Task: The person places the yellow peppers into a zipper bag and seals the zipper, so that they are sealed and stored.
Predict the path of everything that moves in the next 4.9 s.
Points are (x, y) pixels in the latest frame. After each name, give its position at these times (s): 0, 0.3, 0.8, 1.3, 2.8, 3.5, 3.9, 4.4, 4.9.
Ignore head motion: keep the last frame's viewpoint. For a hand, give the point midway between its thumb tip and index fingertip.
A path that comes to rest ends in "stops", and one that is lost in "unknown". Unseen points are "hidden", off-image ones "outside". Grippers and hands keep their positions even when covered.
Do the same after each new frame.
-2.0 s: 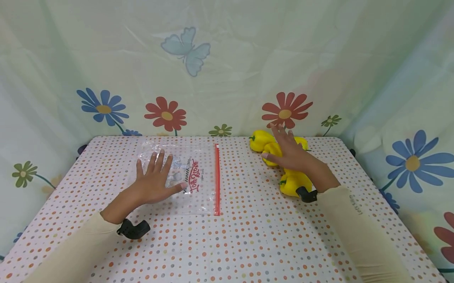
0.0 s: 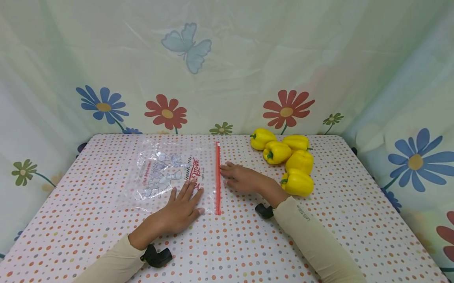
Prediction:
clear zipper bag with red seal: (172, 174) (173, 173) (173, 173) (173, 172) (171, 168) (173, 167) (172, 166) stops
right hand: (232, 176) (230, 173) (229, 166) stops

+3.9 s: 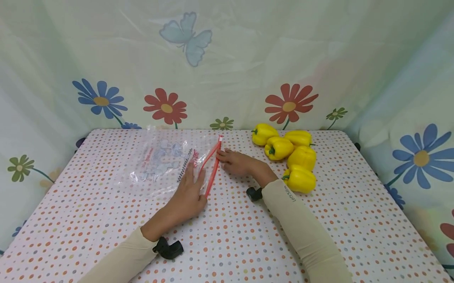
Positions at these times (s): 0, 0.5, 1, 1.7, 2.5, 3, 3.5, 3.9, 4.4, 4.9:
left hand: (212, 182) (208, 182) (203, 179) stops

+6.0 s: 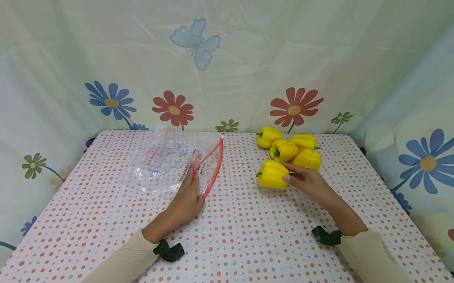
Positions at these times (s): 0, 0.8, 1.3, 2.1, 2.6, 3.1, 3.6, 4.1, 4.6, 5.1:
yellow bell pepper: (273, 175) (243, 166) (226, 164) (220, 160) (216, 157) (214, 156) (211, 154) (209, 154) (204, 154) (200, 153)
right hand: (292, 169) (260, 161) (243, 159) (237, 155) (232, 152) (230, 150) (228, 149) (235, 150) (230, 151) (227, 150)

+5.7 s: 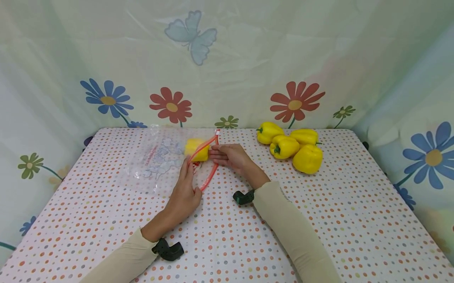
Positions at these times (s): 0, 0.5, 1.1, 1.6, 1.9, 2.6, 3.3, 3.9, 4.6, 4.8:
left hand: (205, 174) (206, 175) (207, 176) (204, 179) (204, 181) stops
right hand: (224, 147) (220, 147) (222, 150) (224, 151) (228, 150) (258, 147) (291, 148) (329, 149) (345, 150) (339, 151)

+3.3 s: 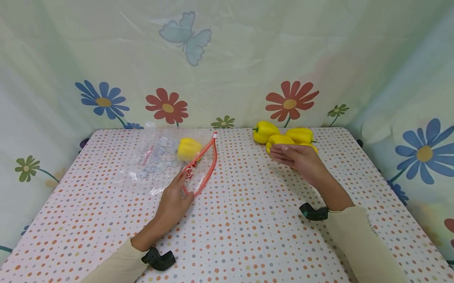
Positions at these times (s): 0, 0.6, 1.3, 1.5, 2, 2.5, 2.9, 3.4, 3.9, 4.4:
yellow bell pepper: (308, 147) (308, 147) (308, 147) (308, 147) (302, 158) (302, 158) (302, 158) (302, 157) (300, 155) (291, 156)
right hand: (287, 147) (324, 147) (339, 147) (334, 149) (324, 150) (321, 152) (319, 152) (322, 153) (320, 150) (308, 148)

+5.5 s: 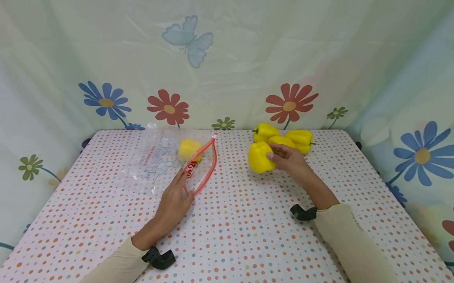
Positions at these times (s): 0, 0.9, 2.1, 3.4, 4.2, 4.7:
yellow bell pepper: (261, 157) (230, 161) (210, 160) (200, 162) stops
right hand: (277, 149) (245, 153) (224, 152) (221, 150) (225, 155) (224, 155)

